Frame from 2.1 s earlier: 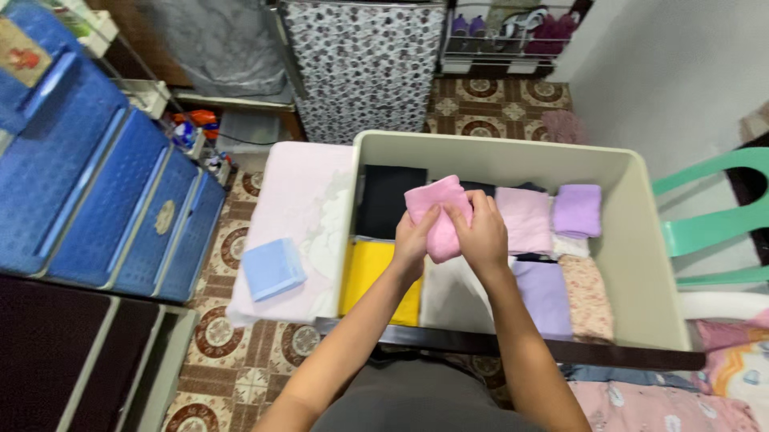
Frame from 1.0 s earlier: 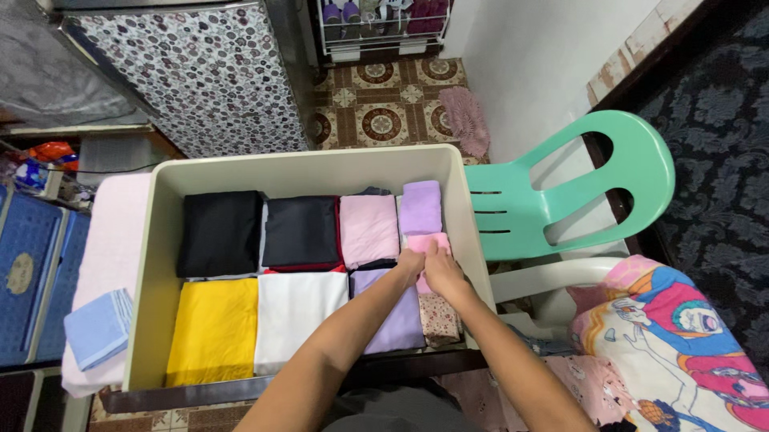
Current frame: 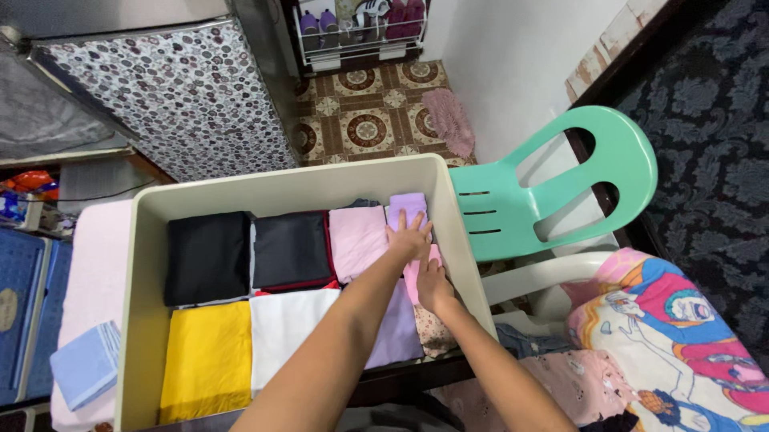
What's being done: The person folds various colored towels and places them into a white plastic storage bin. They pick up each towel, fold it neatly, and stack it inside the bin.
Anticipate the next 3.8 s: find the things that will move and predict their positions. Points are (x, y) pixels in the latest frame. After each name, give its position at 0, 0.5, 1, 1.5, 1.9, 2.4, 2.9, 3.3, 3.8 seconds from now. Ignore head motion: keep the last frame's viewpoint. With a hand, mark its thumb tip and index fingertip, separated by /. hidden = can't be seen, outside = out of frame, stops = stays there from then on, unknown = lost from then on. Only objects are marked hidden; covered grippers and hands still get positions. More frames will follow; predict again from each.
light blue folded towel: (87, 365) (87, 365) (87, 365) (106, 355) (114, 352) outside (137, 313) (161, 298) (184, 312)
left hand: (430, 237)/(430, 223) (388, 214)/(389, 210) (78, 260)/(95, 249) (86, 367)/(73, 372) (103, 351)/(112, 350) outside/(7, 330) (143, 311)/(148, 277) (166, 296)/(213, 278) (173, 327)/(184, 318)
right hand: (425, 286)/(431, 254) (395, 271)/(404, 248) (99, 314)/(103, 295) (123, 354)/(145, 341) (135, 356)/(153, 337) outside (102, 314)/(122, 281) (158, 311)/(179, 292) (82, 393)/(86, 373)

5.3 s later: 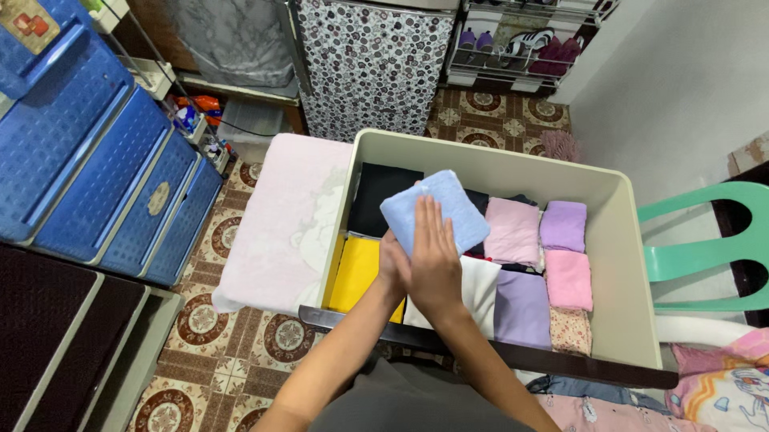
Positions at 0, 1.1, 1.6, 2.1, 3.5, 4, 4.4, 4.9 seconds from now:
light blue folded towel: (437, 214) (544, 281) (547, 331) (547, 326) (593, 332) stops
off-white plastic storage bin: (485, 254) (485, 254) (485, 254) (485, 254) (485, 254) (485, 254) (485, 254) (466, 252)
left hand: (401, 220)/(422, 201) (541, 259)/(537, 261) (552, 327)/(544, 325) (552, 315)/(542, 314) (606, 281)/(599, 276) (627, 369)/(630, 368) (494, 242)/(489, 215) (350, 213)/(326, 196)
right hand: (390, 250)/(422, 199) (551, 292)/(571, 273) (577, 334)/(578, 321) (560, 343)/(555, 323) (607, 318)/(607, 317) (640, 413)/(637, 409) (656, 350)/(665, 342) (611, 267)/(636, 263)

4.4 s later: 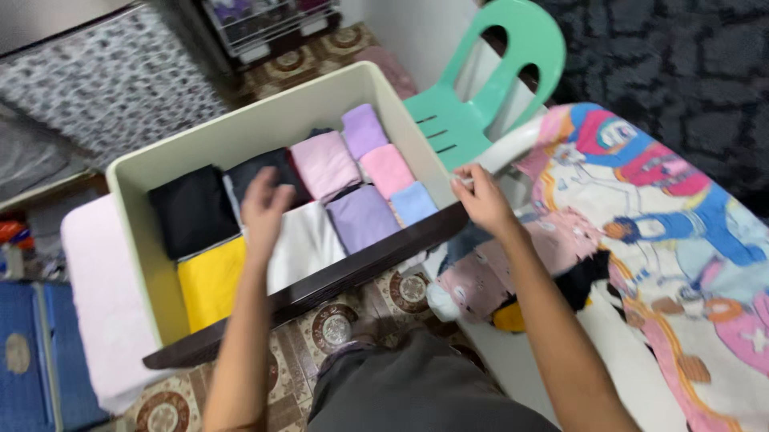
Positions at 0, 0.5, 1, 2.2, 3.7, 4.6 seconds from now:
bright pink folded towel: (387, 169) (387, 169) (392, 174) outside (721, 411) (723, 396)
light blue folded towel: (413, 203) (413, 203) (412, 212) outside outside outside
off-white plastic storage bin: (292, 206) (296, 209) (302, 210) (614, 416) outside (629, 428)
left hand: (288, 189)/(271, 170) (168, 250)/(133, 252) (166, 260)/(166, 259) (432, 362)/(432, 353) outside outside
right hand: (455, 183)/(460, 173) (419, 139)/(434, 124) (422, 147)/(434, 148) outside (762, 403)/(763, 390) (653, 414)/(663, 395)

